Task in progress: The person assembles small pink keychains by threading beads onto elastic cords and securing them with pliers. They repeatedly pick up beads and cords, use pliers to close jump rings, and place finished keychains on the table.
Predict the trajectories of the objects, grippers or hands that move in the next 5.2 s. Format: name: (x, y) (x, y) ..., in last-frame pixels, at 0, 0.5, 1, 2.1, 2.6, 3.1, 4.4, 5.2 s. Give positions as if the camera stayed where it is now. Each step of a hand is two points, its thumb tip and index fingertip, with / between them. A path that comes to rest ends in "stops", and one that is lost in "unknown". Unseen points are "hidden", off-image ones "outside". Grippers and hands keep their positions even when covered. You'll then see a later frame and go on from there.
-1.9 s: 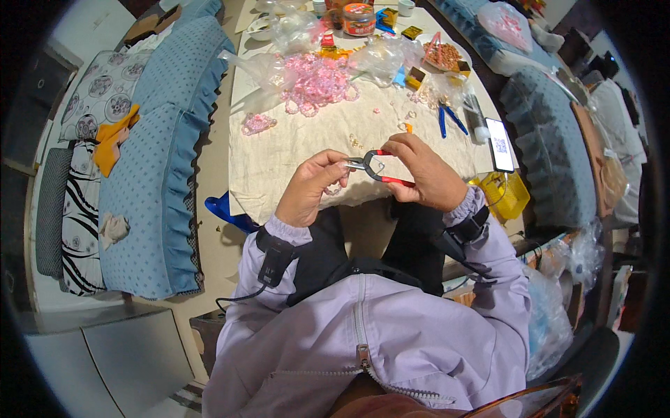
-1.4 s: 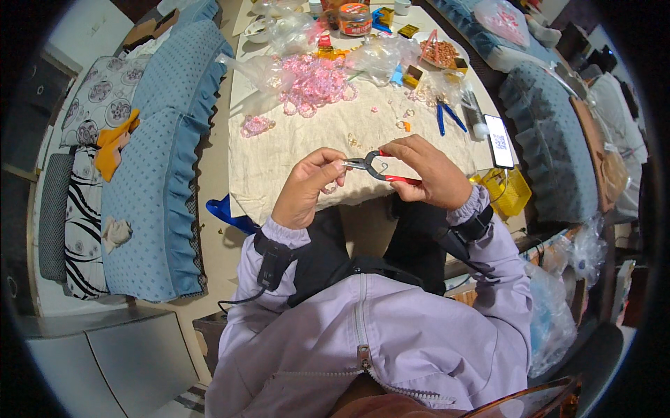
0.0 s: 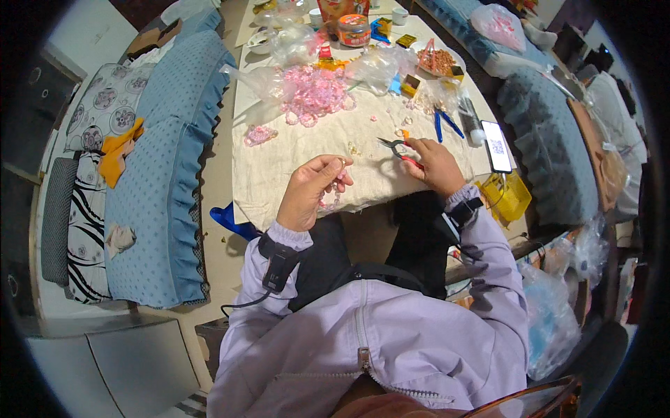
red-handled pliers: (401, 149) (402, 166) stops
pink bead loop keychain: (334, 190) (343, 195) (349, 189) (343, 178) (348, 147) (356, 140) (356, 151) (346, 170)
left hand: (336, 161)/(347, 165) (343, 159)/(352, 168) (343, 152)/(352, 159) (342, 150)/(346, 139) (354, 158)/(347, 129) (363, 159)/(348, 120) (351, 144)/(348, 120) (343, 148)/(360, 150)
right hand: (406, 166)/(407, 144) (363, 174)/(355, 159) (366, 173)/(357, 161) (353, 144)/(359, 136) (357, 124)/(370, 117) (359, 112)/(373, 109) (356, 114)/(374, 118) (358, 139)/(360, 128)

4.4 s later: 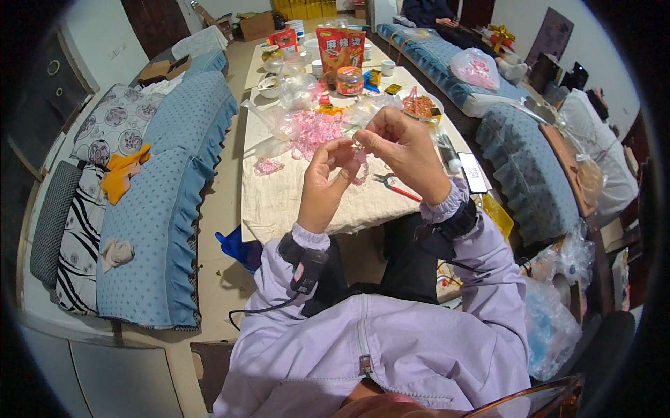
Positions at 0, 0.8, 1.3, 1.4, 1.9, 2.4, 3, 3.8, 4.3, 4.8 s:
pink bead loop keychain: (359, 165) (352, 177) (355, 166) (356, 166) (360, 168) (363, 162) (361, 168) (364, 165) (363, 166) (359, 169)
left hand: (355, 161)/(352, 144) (350, 162)/(361, 165) (360, 171)/(362, 161) (363, 175)/(363, 162) (363, 185)/(362, 163) (367, 184)/(355, 149) (369, 185)/(365, 168) (354, 172)/(354, 161) (354, 151)/(354, 139) (357, 154)/(356, 140)
right hand: (360, 136)/(372, 140) (362, 152)/(364, 143) (365, 145)/(371, 140) (365, 143)/(372, 138) (366, 139)/(374, 141) (367, 136)/(376, 140) (371, 135)/(375, 138) (373, 129)/(381, 138) (368, 132)/(372, 140) (361, 135)/(367, 144)

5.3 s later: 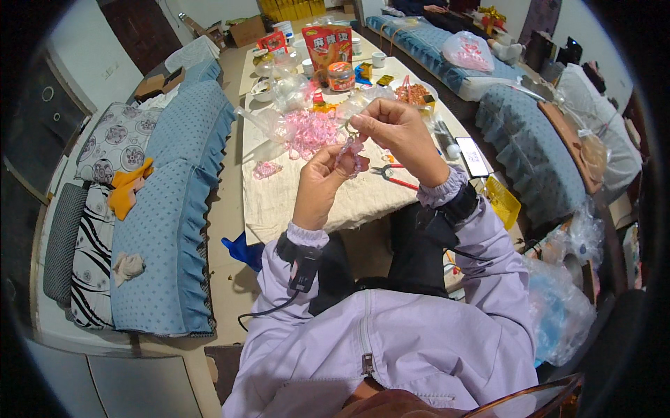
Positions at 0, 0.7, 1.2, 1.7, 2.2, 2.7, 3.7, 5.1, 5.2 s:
pink bead loop keychain: (350, 156) (347, 172) (343, 175) (338, 193) (355, 167) (361, 159) (360, 160) (325, 156) (325, 156)
left hand: (352, 159)/(355, 148) (348, 147)/(349, 138) (337, 148)/(354, 162) (339, 162)/(357, 169) (366, 179)/(361, 158) (359, 184)/(348, 148) (354, 178)/(350, 172) (283, 179)/(284, 175) (278, 174)/(278, 170)
right hand: (353, 120)/(359, 128) (349, 135)/(356, 138) (354, 142)/(358, 139) (354, 152)/(355, 148) (357, 138)/(367, 138) (360, 130)/(368, 132) (360, 128)/(370, 130) (320, 132)/(319, 122) (321, 166)/(314, 158)

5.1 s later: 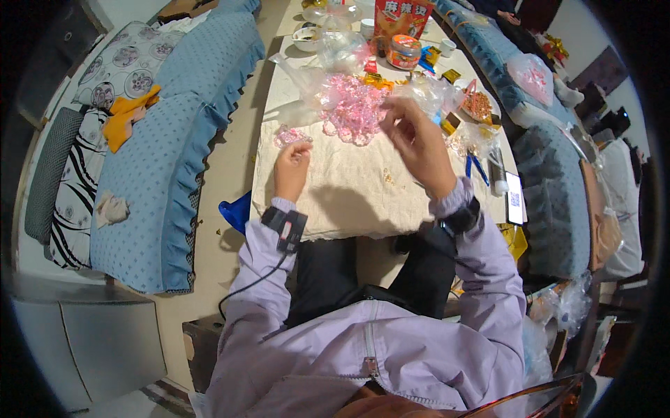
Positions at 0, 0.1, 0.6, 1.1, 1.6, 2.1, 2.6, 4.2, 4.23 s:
pink bead loop keychain: (297, 136) (297, 136) (303, 136) (314, 153) (372, 204) (399, 225) (393, 252) (416, 229) (412, 229)
left hand: (307, 153)/(310, 148) (303, 145)/(304, 139) (299, 140)/(296, 138) (296, 144)/(300, 140) (356, 185)/(361, 187) (384, 198)/(385, 201) (386, 207)/(390, 220) (395, 188)/(393, 178) (394, 187)/(392, 179)
right hand: (383, 127)/(384, 113) (379, 182)/(376, 171) (405, 362)/(411, 346) (423, 188)/(423, 182) (384, 184)/(379, 179) (395, 202)/(392, 193) (399, 218)/(389, 209) (402, 184)/(416, 178) (400, 185)/(413, 177)

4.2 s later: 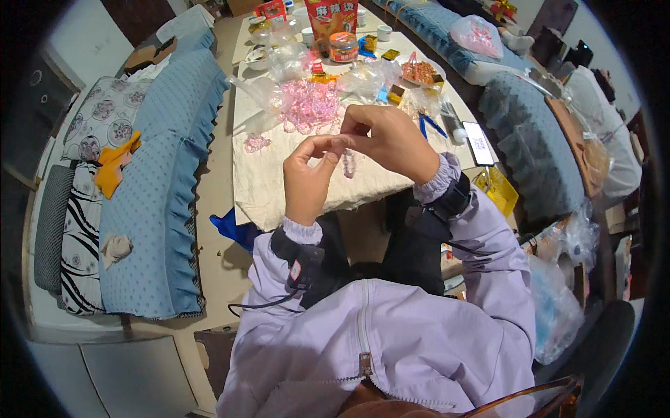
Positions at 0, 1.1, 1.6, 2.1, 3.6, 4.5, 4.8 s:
pink bead loop keychain: (349, 163) (325, 167) (318, 160) (341, 169) (341, 177) (349, 189) (348, 190)
left hand: (339, 147)/(338, 143) (309, 154)/(314, 151) (306, 146)/(309, 142) (324, 149)/(327, 143) (337, 158)/(335, 151) (340, 175)/(339, 167) (342, 175)/(339, 168)
right hand: (339, 140)/(351, 133) (363, 162)/(364, 157) (354, 156)/(357, 159) (338, 144)/(334, 148) (345, 153)/(343, 156) (349, 172)/(352, 166) (348, 171)/(353, 167)

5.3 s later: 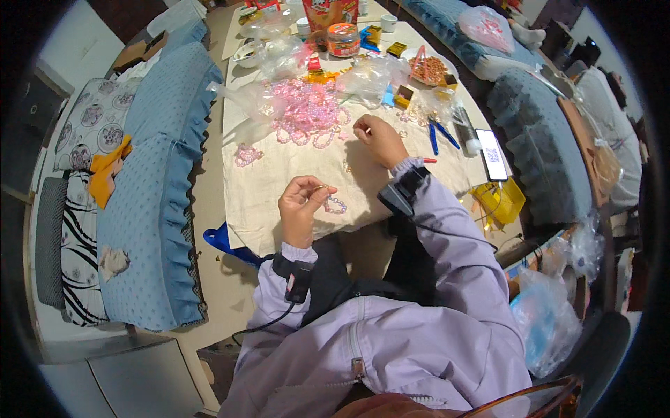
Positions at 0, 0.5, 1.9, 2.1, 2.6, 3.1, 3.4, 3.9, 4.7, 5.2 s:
pink bead loop keychain: (334, 205) (328, 202) (340, 208) (355, 212) (365, 218) (349, 211) (350, 214) (329, 213) (324, 218) (322, 218)
handful of small pink charms: hidden hidden hidden hidden hidden (499, 339) (504, 343) (510, 358) (358, 136) (366, 135)
left hand: (326, 189)/(320, 183) (316, 187)/(311, 182) (332, 181)/(330, 172) (349, 183)/(348, 176) (363, 190)/(361, 181) (342, 184)/(341, 175) (338, 195)/(345, 189) (319, 192)/(315, 181) (320, 197)/(316, 191) (313, 199)/(309, 194)
right hand: (355, 133)/(357, 130) (345, 135)/(352, 131) (536, 354)/(540, 349) (515, 361)/(520, 355) (495, 336)/(501, 333) (505, 334)/(505, 333) (508, 335)/(504, 333) (518, 346)/(516, 343) (359, 134)/(359, 132) (375, 135)/(367, 122)

